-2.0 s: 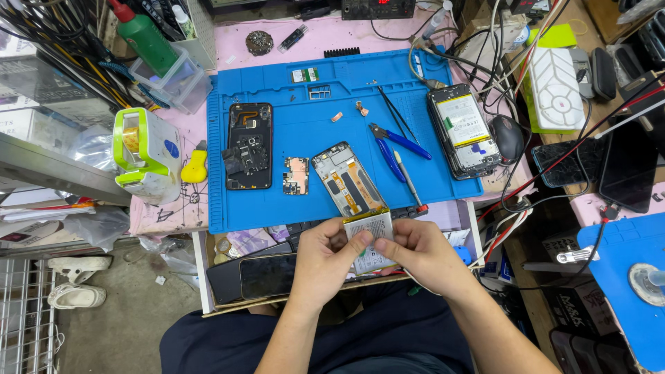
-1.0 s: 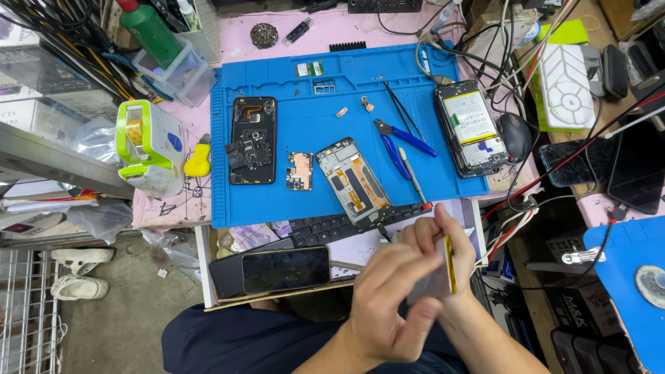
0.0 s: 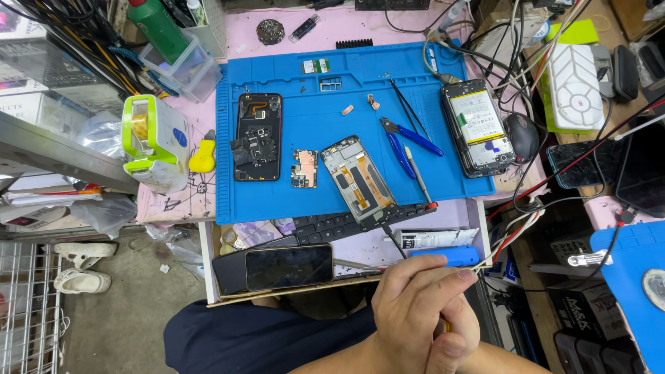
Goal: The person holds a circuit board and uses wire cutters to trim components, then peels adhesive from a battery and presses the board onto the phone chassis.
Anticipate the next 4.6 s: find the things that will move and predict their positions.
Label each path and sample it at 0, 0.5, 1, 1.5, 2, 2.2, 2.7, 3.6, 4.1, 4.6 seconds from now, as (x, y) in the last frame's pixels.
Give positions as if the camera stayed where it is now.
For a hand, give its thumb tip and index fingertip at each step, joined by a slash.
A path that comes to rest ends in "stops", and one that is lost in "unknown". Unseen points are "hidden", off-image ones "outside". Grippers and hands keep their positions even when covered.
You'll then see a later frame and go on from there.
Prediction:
silver phone battery with yellow edges: (447, 326) (435, 311) (399, 329) (367, 344) (385, 271) (393, 267) (403, 277) (404, 277) (401, 285) (392, 262)
small circuit board with copper shield: (304, 168) (304, 168) (307, 166) (308, 165) (352, 200) (373, 222) (379, 233) (386, 250) (388, 261) (378, 245)
left hand: (456, 337)/(460, 273) (363, 224)/(352, 198) (321, 180)/(291, 156) (320, 179)/(286, 146) (350, 212)/(354, 198) (371, 237)/(374, 222) (381, 247)/(382, 230) (388, 264)/(389, 245) (389, 276)/(394, 258) (379, 254)/(378, 238)
right hand: (418, 254)/(411, 302) (423, 246)/(422, 297) outside (356, 325)/(355, 324) (393, 254)/(379, 249) (399, 251)/(389, 239) (408, 252)/(397, 240) (403, 261)/(398, 247) (405, 268)/(402, 257) (391, 258)/(403, 213)

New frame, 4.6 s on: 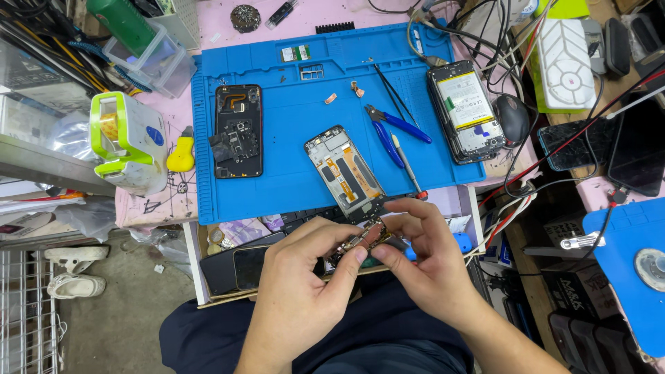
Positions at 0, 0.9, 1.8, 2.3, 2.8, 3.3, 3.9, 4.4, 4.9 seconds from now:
silver phone battery with yellow edges: (378, 256) (380, 284) (393, 306) (392, 314) (392, 310) (392, 311) (396, 315) stops
small circuit board with copper shield: (359, 241) (371, 226) (374, 241) (373, 253) (376, 253) (377, 257) (378, 262) (373, 261) (373, 264)
left hand: (361, 250)/(360, 233) (349, 247)/(353, 226) (371, 261)/(348, 197) (370, 273)/(349, 209) (379, 316)/(368, 253) (380, 315)/(381, 255) unknown
right hand: (377, 251)/(388, 204) (394, 280)/(359, 230) (412, 289)/(362, 264) (415, 306)/(355, 276) (395, 310)/(363, 274) (399, 331)/(356, 262) (410, 339)/(361, 271) (393, 337)/(361, 276) (404, 344)/(365, 276)

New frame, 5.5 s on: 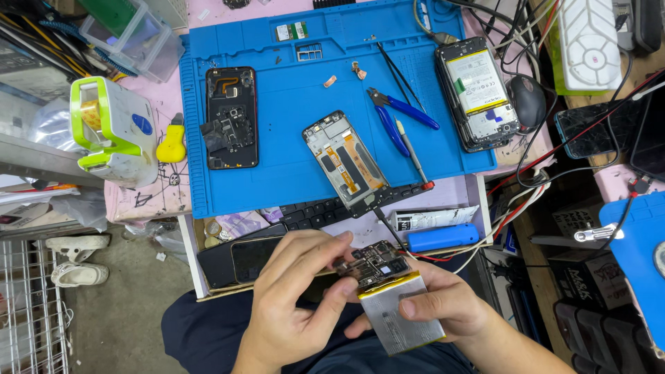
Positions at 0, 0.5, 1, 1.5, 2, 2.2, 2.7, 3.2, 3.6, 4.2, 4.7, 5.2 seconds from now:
silver phone battery with yellow edges: (401, 313) (401, 299) (398, 308) (398, 312) (398, 312) (398, 313) (397, 315) (397, 317) (396, 318) (393, 308) (393, 307) (398, 310)
small circuit board with copper shield: (374, 264) (383, 240) (385, 246) (391, 248) (392, 247) (391, 248) (392, 251) (393, 254) (392, 254) (389, 244) stops
left hand: (352, 281)/(345, 235) (379, 310)/(383, 271) (366, 322)/(384, 270) (365, 313)/(386, 270) (365, 307)/(389, 268) (364, 306)/(387, 270) (365, 310)/(387, 274) unknown
right hand: (408, 303)/(354, 273) (410, 280)/(363, 235) (417, 250)/(366, 238) (414, 256)/(370, 240) (416, 254)/(369, 239) (414, 255)/(366, 239) (416, 260)/(371, 249) (414, 262)/(368, 249) (414, 264)/(369, 251) (408, 255)/(368, 233) (409, 251)/(364, 229) (413, 250)/(367, 228)

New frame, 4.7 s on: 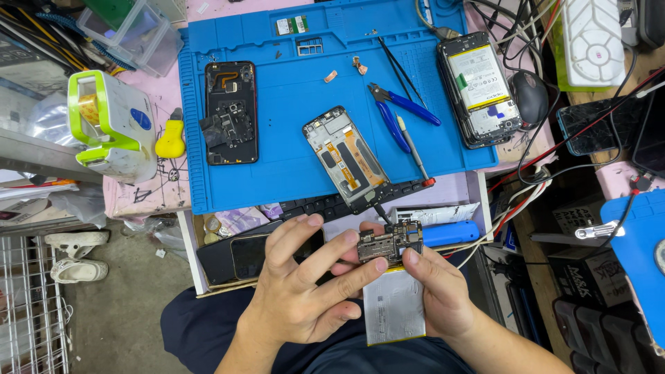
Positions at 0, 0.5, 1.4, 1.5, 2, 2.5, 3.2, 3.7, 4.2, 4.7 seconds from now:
silver phone battery with yellow edges: (394, 306) (399, 309) (394, 313) (393, 312) (393, 312) (409, 282) (430, 242) (434, 243) (395, 242) (384, 246)
small circuit board with copper shield: (390, 242) (394, 245) (385, 248) (382, 249) (381, 248) (398, 225) (462, 188) (463, 189) (413, 183) (396, 190)
left hand: (360, 312)/(378, 267) (347, 324)/(364, 274) (367, 311)/(384, 269) (365, 307)/(382, 268) (361, 305)/(379, 269) (381, 271)/(393, 243) (424, 283)/(410, 225) (435, 290)/(418, 226) (379, 273)/(387, 214) (378, 254)/(380, 215)
right hand: (411, 250)/(365, 227) (414, 249)/(368, 227) (407, 256)/(364, 248) (404, 255)/(363, 250) (405, 256)/(358, 254) (442, 221)/(375, 204) (505, 200)/(453, 158) (505, 203)/(456, 159) (454, 211)/(439, 170) (417, 216)/(424, 184)

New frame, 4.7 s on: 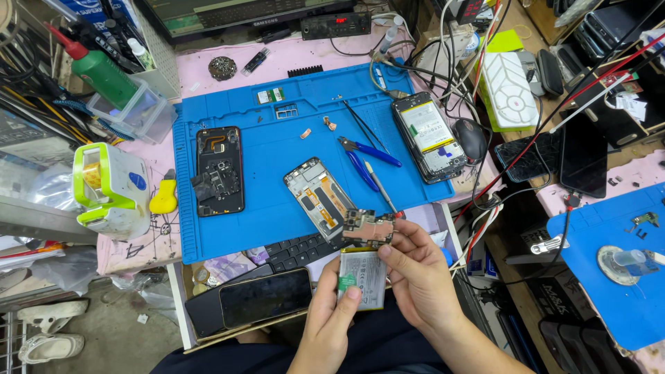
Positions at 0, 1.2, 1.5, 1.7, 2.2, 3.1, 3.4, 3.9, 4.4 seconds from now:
silver phone battery with yellow edges: (362, 279) (364, 315) (358, 314) (351, 306) hidden hidden hidden hidden (371, 293)
small circuit board with copper shield: (368, 228) (344, 265) (336, 278) (338, 286) (348, 293) (354, 292) (359, 294) (360, 296) (371, 267)
left hand: (356, 287)/(357, 251) (339, 275)/(341, 262) (342, 277)/(341, 274) (347, 286)/(343, 278) (363, 296)/(354, 286) (363, 295)/(352, 285) (369, 300)/(357, 290) (372, 303)/(359, 291) (350, 290)/(347, 270)
right hand: (389, 249)/(392, 221) (369, 279)/(363, 249) (363, 288)/(357, 261) (364, 289)/(357, 267) (375, 287)/(368, 278) (374, 292)/(366, 278) (376, 290)/(370, 282) (379, 293)/(372, 285) (389, 271)/(384, 261)

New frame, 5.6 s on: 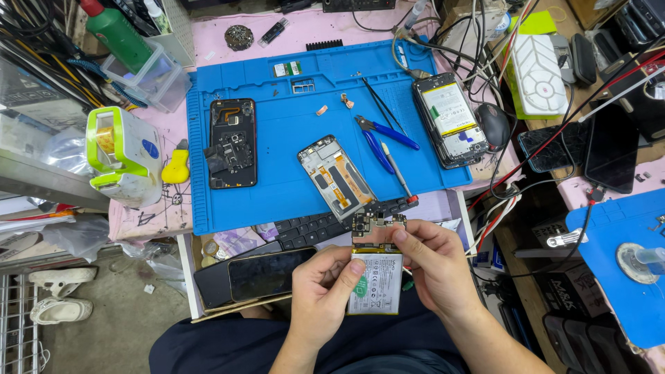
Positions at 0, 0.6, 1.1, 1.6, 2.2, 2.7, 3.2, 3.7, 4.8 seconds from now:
silver phone battery with yellow edges: (375, 283) (370, 268) (366, 269) (366, 271) (362, 264) (363, 280) (378, 294) (394, 308) (403, 309)
small circuit board with copper shield: (378, 228) (372, 218) (370, 222) (368, 218) (366, 217) (352, 241) (381, 276) (408, 259) (407, 257)
left hand: (359, 265)/(367, 256) (360, 264)/(360, 249) (358, 265)/(357, 259) (357, 267)/(357, 262) (353, 262)/(350, 248) (350, 254)/(349, 251) (395, 283)/(378, 267) (363, 309)/(355, 235) (387, 258)/(389, 221)
right hand: (402, 234)/(391, 230) (379, 260)/(379, 214) (375, 260)/(371, 223) (375, 260)/(372, 218) (381, 237)/(370, 219) (375, 247)/(361, 240) (413, 260)/(389, 267) (382, 225)/(351, 240) (381, 245)/(356, 242)

